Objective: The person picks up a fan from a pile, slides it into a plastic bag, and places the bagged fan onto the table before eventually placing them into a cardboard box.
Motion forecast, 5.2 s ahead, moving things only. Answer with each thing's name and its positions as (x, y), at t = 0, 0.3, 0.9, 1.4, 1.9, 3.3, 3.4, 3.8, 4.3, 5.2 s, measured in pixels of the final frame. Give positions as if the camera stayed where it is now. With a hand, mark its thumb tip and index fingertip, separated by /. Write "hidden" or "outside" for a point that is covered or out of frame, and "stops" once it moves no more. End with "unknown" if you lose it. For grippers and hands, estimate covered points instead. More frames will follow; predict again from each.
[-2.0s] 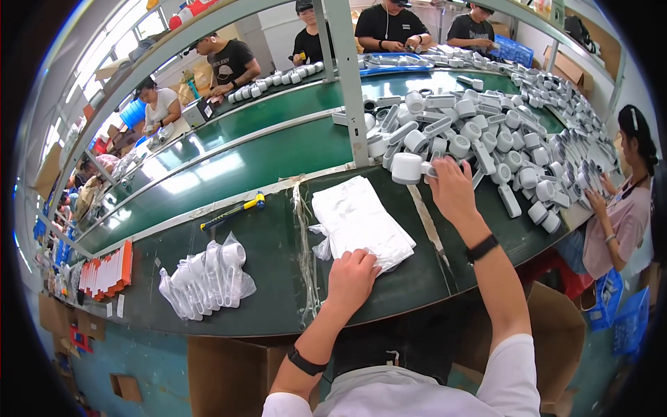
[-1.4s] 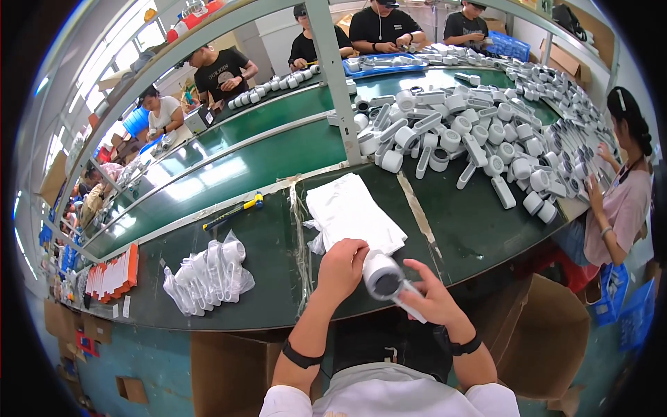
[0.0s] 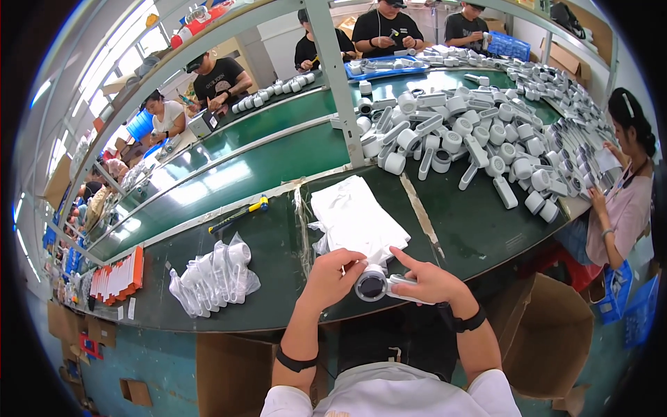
white handheld fan: (386, 286) (383, 286) (387, 274) (386, 262) (366, 268) (169, 309) (172, 304) (168, 300) stops
clear plastic bag: (361, 229) (363, 232) (372, 256) (384, 258) (368, 272) (168, 308) (171, 302) stops
left hand: (363, 263)/(364, 258) (362, 264)/(363, 259) (361, 265)/(361, 260) (393, 294)/(395, 289) (358, 272)/(352, 257) (178, 314)/(174, 319) (180, 311)/(177, 317) (175, 298)/(165, 303) (211, 292)/(188, 293) (205, 298)/(189, 300)
right hand: (394, 291)/(397, 248) (391, 291)/(388, 255) (395, 282)/(396, 258) (391, 271)/(398, 246) (373, 273)/(370, 258) (400, 280)/(401, 278) stops

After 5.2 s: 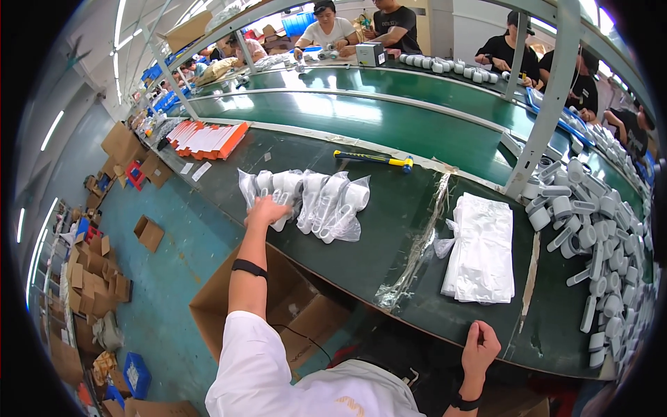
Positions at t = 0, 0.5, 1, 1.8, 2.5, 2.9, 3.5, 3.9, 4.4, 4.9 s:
white handheld fan: (248, 188) (247, 187) (246, 189) (198, 231) hidden hidden hidden hidden hidden hidden
clear plastic bag: (248, 187) (247, 186) (246, 188) (196, 229) hidden hidden hidden hidden hidden hidden
bunch of bagged white fans: (271, 195) (271, 194) (270, 195) (224, 232) (280, 310) (291, 328) (302, 324) (303, 298) stops
left hand: (287, 209)/(269, 200) (287, 207)/(269, 202) (284, 208)/(270, 203) (241, 250)/(225, 249) (289, 309)/(281, 313) (305, 319)/(298, 319) (298, 297)/(292, 293) (284, 241)/(277, 224) (341, 225)/(329, 203) (342, 224)/(328, 217)
right hand: (476, 323)/(477, 322) (477, 323)/(477, 323) (478, 324)/(478, 323) (482, 325)/(482, 323) (499, 333)/(501, 332) (495, 331)/(497, 338) (498, 339)/(496, 343) (484, 327)/(483, 333) (475, 324)/(475, 327) (475, 323)/(474, 327)

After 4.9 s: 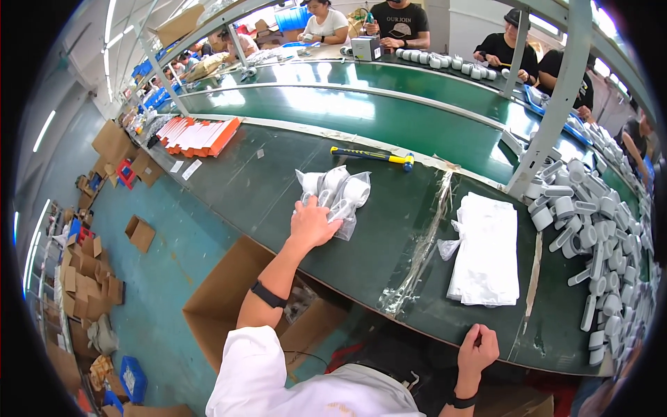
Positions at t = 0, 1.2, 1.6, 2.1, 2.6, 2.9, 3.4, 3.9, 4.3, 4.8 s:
bunch of bagged white fans: (335, 199) (294, 313) (297, 321) (302, 305) hidden hidden hidden hidden hidden hidden
white handheld fan: hidden hidden hidden hidden (580, 275) (580, 275) (583, 275) (566, 306) (548, 323) (527, 327)
left hand: (339, 224)/(324, 217) (296, 318)/(289, 325) (324, 328)/(315, 327) (291, 294)/(292, 294) (368, 259)/(369, 255) (400, 267)/(399, 261) (398, 262)/(396, 261) (406, 268)/(406, 262) (478, 293)/(483, 284) (484, 275)/(484, 270)
right hand: (478, 325)/(478, 329) (507, 330)/(509, 331) (509, 335)/(511, 336) (495, 332)/(494, 335) (491, 340)/(495, 335) (561, 322)/(569, 319) (569, 271)/(574, 283) (561, 333)/(555, 327) (520, 338)/(533, 319) (505, 343)/(516, 326)

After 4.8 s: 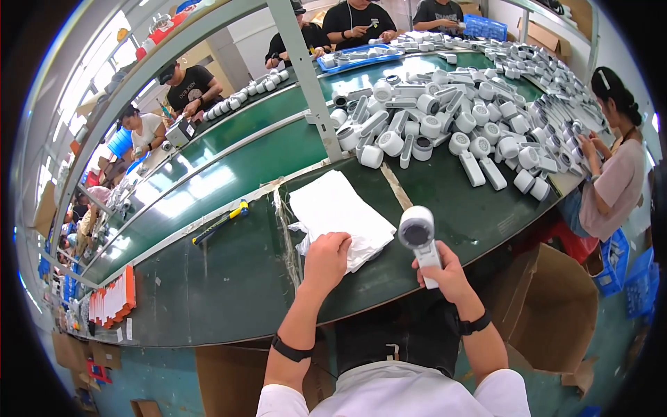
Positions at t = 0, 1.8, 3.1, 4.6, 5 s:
white handheld fan: (422, 245) (396, 233) (406, 229) (378, 266) (386, 263)
clear plastic bag: (342, 224) (343, 225) (345, 227) (366, 253) (377, 242)
left hand: (348, 242)/(347, 238) (358, 246)/(357, 242) (349, 244)/(350, 240) (374, 274)/(374, 267) (357, 263)/(355, 258)
right hand: (423, 270)/(420, 250) (378, 260)/(389, 248) (394, 252)/(402, 242) (385, 279)/(390, 244) (390, 272)/(393, 249)

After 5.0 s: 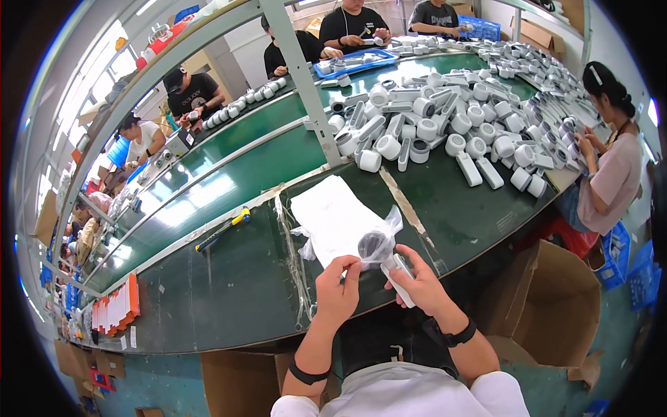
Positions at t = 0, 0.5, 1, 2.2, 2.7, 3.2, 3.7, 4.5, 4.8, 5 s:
white handheld fan: (388, 263) (383, 262) (378, 265) (231, 286) stops
clear plastic bag: (378, 243) (382, 258) (380, 269) (233, 287) stops
white handheld fan: (463, 161) (463, 161) (463, 161) (462, 162) (457, 179) (417, 254) (384, 279) (393, 273) (390, 272) (383, 272)
left hand: (359, 264)/(358, 259) (392, 282)/(393, 277) (364, 278)/(356, 263) (238, 296)/(213, 291) (354, 267)/(345, 252) (352, 248)/(350, 246) (348, 245)/(347, 242) (360, 262)/(355, 250) (354, 252)/(353, 247) (352, 249)/(353, 244)
right hand: (392, 273)/(395, 250) (388, 274)/(402, 246) (390, 264)/(383, 254) (459, 190)/(474, 170) (470, 199)/(459, 198) (418, 277)/(413, 254) (399, 298)/(398, 264) (410, 288)/(405, 250) (408, 287)/(403, 249) (401, 286)/(396, 242)

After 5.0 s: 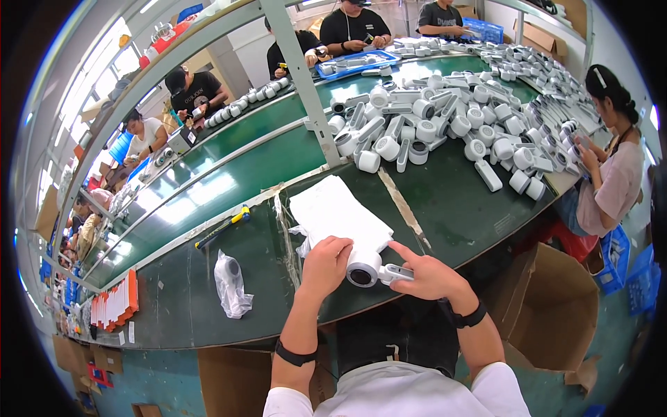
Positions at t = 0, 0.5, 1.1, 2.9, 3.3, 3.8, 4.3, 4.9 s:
white handheld fan: (378, 271) (372, 267) (371, 257) (336, 266) (291, 260) (202, 295) (213, 280) (213, 286)
clear plastic bag: (343, 226) (345, 231) (356, 244) (342, 265) (300, 260) (205, 296) (214, 278) (213, 288)
left hand: (348, 248)/(349, 243) (347, 254)/(349, 250) (347, 258)/(349, 248) (342, 268)/(347, 254) (308, 277)/(300, 264) (214, 314)/(206, 316) (237, 287)/(221, 285) (310, 281)/(302, 274)
right hand: (397, 286)/(393, 242) (390, 279)/(381, 236) (384, 272)/(384, 244) (367, 259)/(362, 258) (364, 281)/(363, 279) (386, 275)/(387, 275) (391, 269)/(395, 266) (460, 223)/(459, 218)

